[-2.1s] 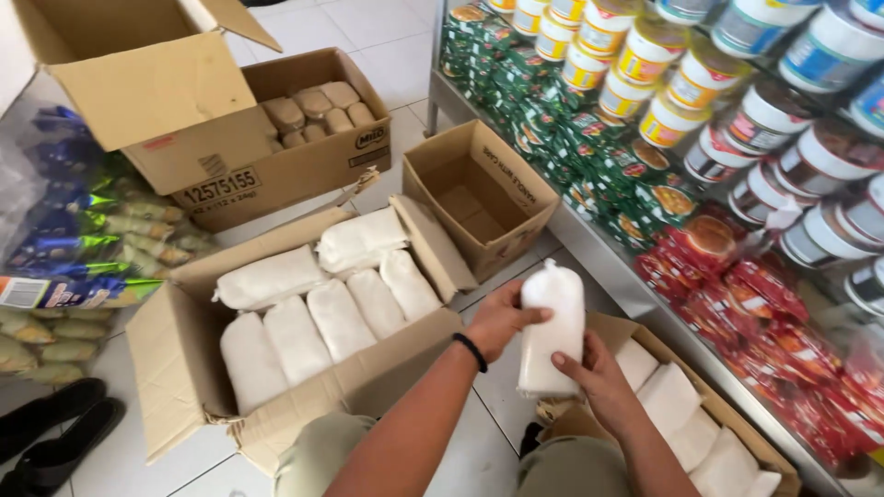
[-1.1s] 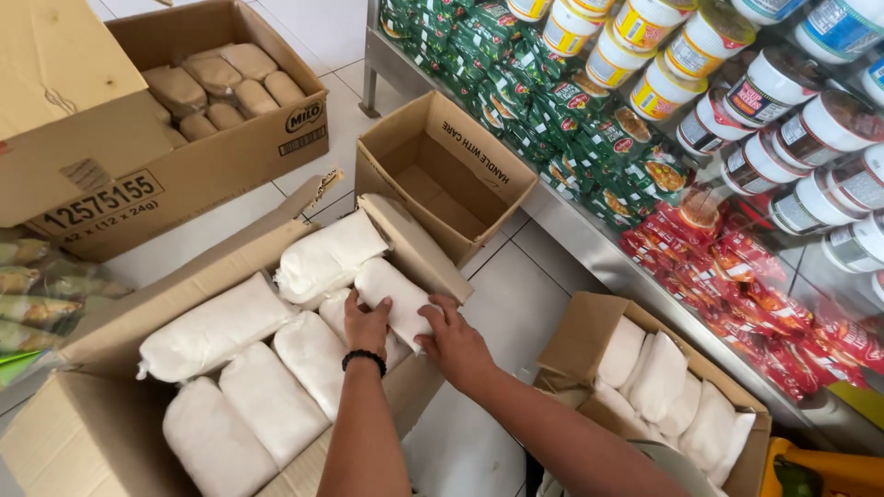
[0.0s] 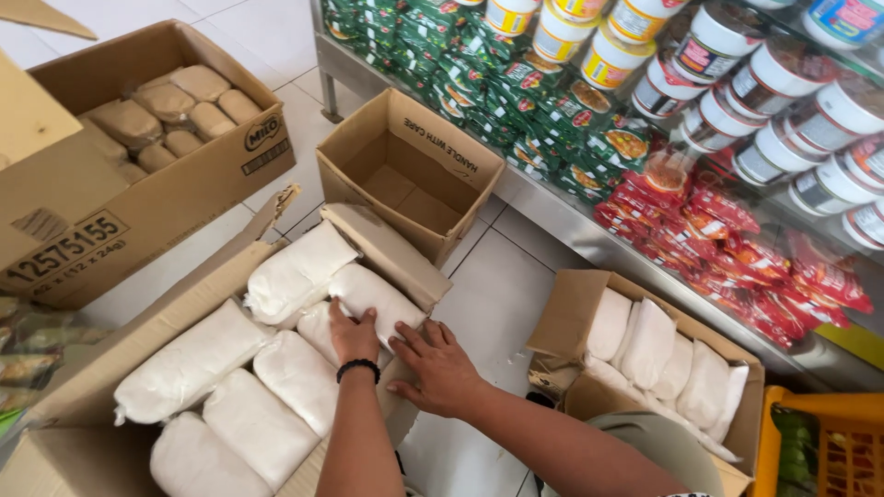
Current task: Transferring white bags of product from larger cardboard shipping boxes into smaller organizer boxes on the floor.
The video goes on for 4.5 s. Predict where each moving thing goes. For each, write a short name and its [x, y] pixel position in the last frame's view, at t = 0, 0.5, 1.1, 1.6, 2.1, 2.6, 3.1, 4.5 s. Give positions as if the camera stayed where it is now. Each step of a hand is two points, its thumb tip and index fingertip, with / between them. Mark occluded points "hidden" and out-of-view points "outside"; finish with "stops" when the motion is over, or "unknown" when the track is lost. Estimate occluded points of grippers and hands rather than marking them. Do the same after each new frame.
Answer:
white plastic bag of product: [648, 344] [648, 344] [648, 344] [648, 344] [648, 344] [658, 358] [658, 364] [398, 345]
left hand: [374, 312]/[334, 298] [368, 307]/[323, 295] [403, 305]/[380, 299] [592, 323]/[590, 312] [660, 379]/[650, 365] [665, 375]/[633, 359] [664, 390]/[649, 365] [365, 317]/[367, 315]
right hand: [392, 385]/[394, 338] [396, 390]/[396, 344] [444, 346]/[438, 323] [615, 343]/[604, 322] [675, 384]/[709, 369] [673, 386]/[705, 372] [684, 410]/[706, 364] [410, 354]/[404, 349]

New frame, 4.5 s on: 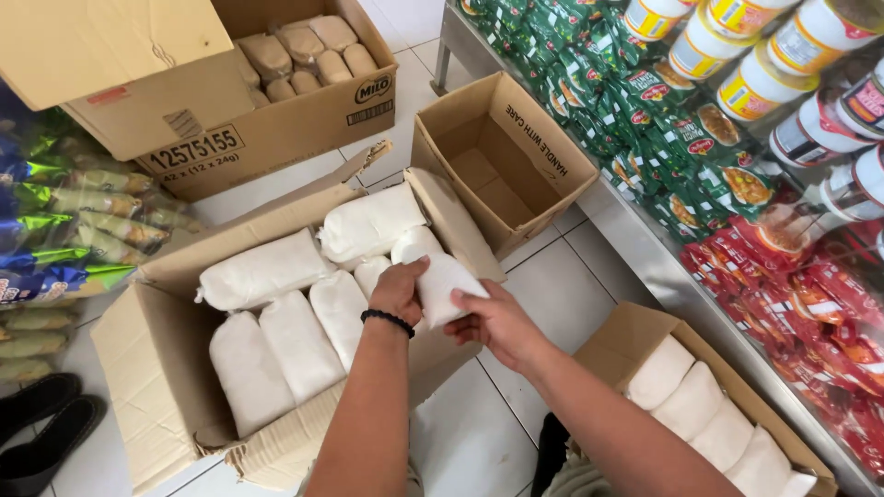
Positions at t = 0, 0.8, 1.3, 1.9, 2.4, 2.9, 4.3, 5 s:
white plastic bag of product: [446, 287] [391, 295] [398, 291] [398, 278] [428, 262] [378, 303] stops
white plastic bag of product: [647, 416] [647, 416] [647, 416] [647, 416] [647, 416] [647, 416] [651, 434] [682, 446]
left hand: [424, 255]/[426, 256] [384, 284]/[359, 272] [392, 285]/[362, 269] [405, 285]/[367, 256] [417, 270]/[401, 254] [605, 374]/[599, 368] [639, 417]/[646, 409] [685, 382]/[684, 429]
right hand: [456, 292]/[452, 289] [408, 328]/[421, 293] [428, 337]/[427, 319] [420, 354]/[414, 326] [459, 384]/[455, 346] [632, 420]/[625, 395] [674, 455]/[690, 438] [720, 485]/[741, 456]

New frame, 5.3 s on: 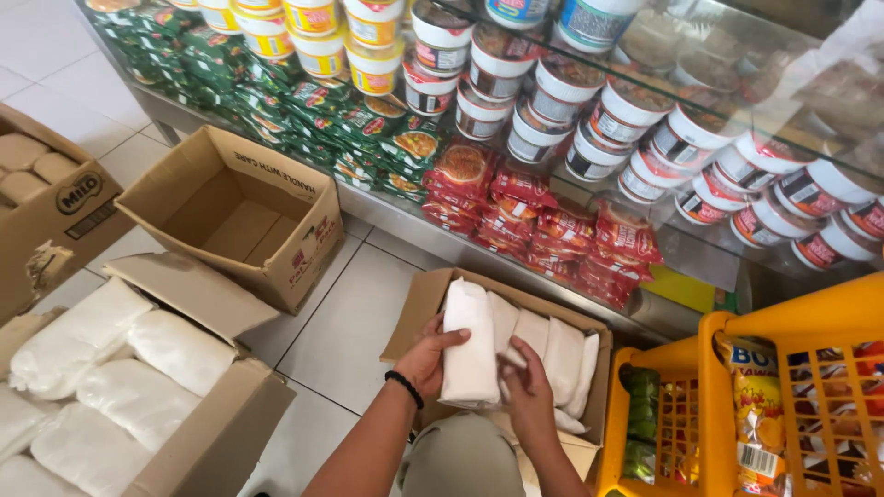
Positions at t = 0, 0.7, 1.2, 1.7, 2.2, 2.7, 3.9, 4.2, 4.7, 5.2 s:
white plastic bag of product: [470, 344] [364, 359] [221, 405] [144, 438] [169, 402] [163, 400] [163, 396] [168, 388] [148, 407] [148, 407]
left hand: [466, 331]/[463, 313] [331, 347]/[334, 311] [158, 367]/[174, 368] [68, 414]/[74, 419] [128, 397]/[96, 402] [128, 405]/[89, 400] [151, 409]/[88, 404] [153, 407]/[72, 410] [315, 356]/[310, 354] [528, 373]/[523, 369]
right hand: [505, 369]/[513, 341] [376, 401]/[383, 355] [209, 473]/[227, 412] [138, 480]/[142, 441] [158, 438]/[156, 402] [140, 459]/[150, 401] [176, 472]/[157, 414] [196, 473]/[185, 415] [325, 386]/[332, 350] [545, 406]/[546, 384]

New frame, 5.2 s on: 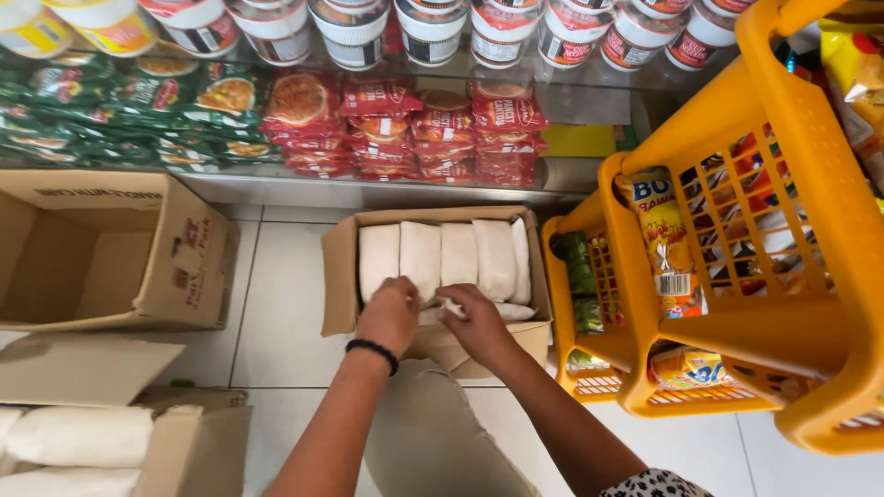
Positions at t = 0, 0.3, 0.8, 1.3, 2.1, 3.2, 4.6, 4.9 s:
white plastic bag of product: [508, 312] [483, 312] [461, 308] [411, 277] [81, 423] [112, 453] [108, 476] [108, 476]
left hand: [413, 292]/[409, 290] [438, 321]/[437, 306] [426, 332]/[421, 301] [413, 303]/[390, 274] outside [64, 486]/outside [191, 414]/[186, 406] [353, 349]/[354, 337]
right hand: [440, 315]/[437, 293] [462, 322]/[465, 301] [468, 306]/[465, 298] [425, 284]/[425, 272] [155, 437]/[161, 411] [139, 485]/[122, 446] [240, 432]/[242, 395] [396, 360]/[393, 336]

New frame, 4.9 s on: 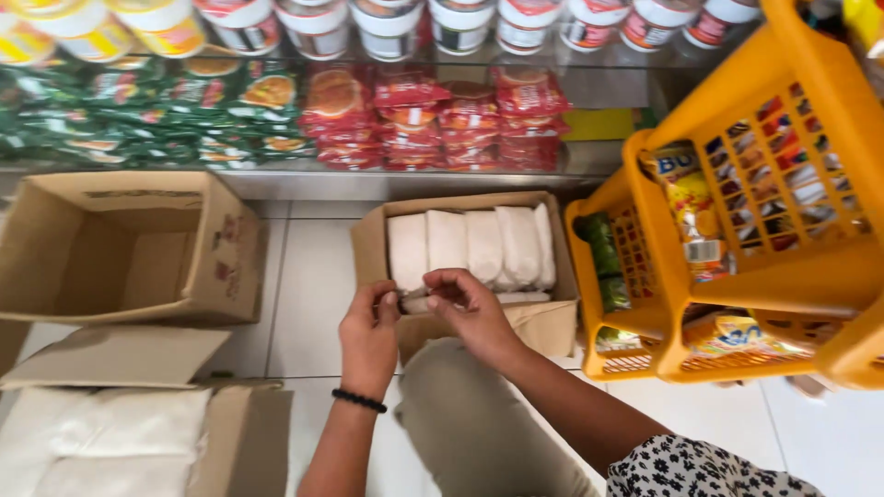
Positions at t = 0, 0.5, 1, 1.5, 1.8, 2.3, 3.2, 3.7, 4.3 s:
white plastic bag of product: [524, 297] [523, 294] [523, 291] [526, 263] [521, 261] [493, 278] [245, 494] outside outside
left hand: [389, 294]/[389, 284] [524, 260]/[519, 262] [509, 289]/[506, 277] [521, 276]/[505, 246] [523, 260]/[494, 245] [497, 273]/[487, 252] [197, 477]/[196, 468] outside outside
right hand: [430, 305]/[426, 283] [530, 275]/[539, 245] [525, 277]/[540, 236] [540, 255]/[530, 271] [543, 270]/[550, 257] [530, 292]/[524, 277] outside/[261, 496] outside outside

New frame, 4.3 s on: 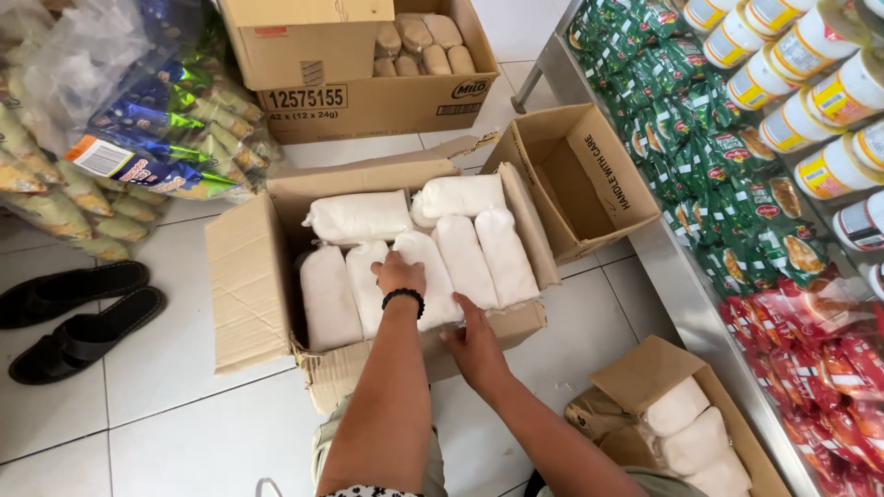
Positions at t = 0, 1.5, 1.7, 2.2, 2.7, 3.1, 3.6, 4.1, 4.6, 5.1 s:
white plastic bag of product: [639, 426] [639, 426] [639, 426] [639, 426] [639, 426] [630, 436] [654, 436] [700, 431] [670, 408] [572, 340]
left hand: [423, 267]/[397, 253] [440, 283]/[396, 253] [445, 292]/[397, 258] [600, 335]/[601, 320] [715, 440]/[715, 437] [673, 455]/[675, 435] [684, 445]/[683, 436] [739, 489]/[738, 417] [740, 450]/[727, 383] [606, 321]/[579, 309]
right hand: [444, 337]/[456, 296] outside/[845, 496] outside/[835, 423] outside/[769, 491] outside [696, 465]/[747, 446] [711, 458]/[718, 430] [746, 447]/[749, 441] [763, 456]/[759, 424] [616, 418]/[594, 394]

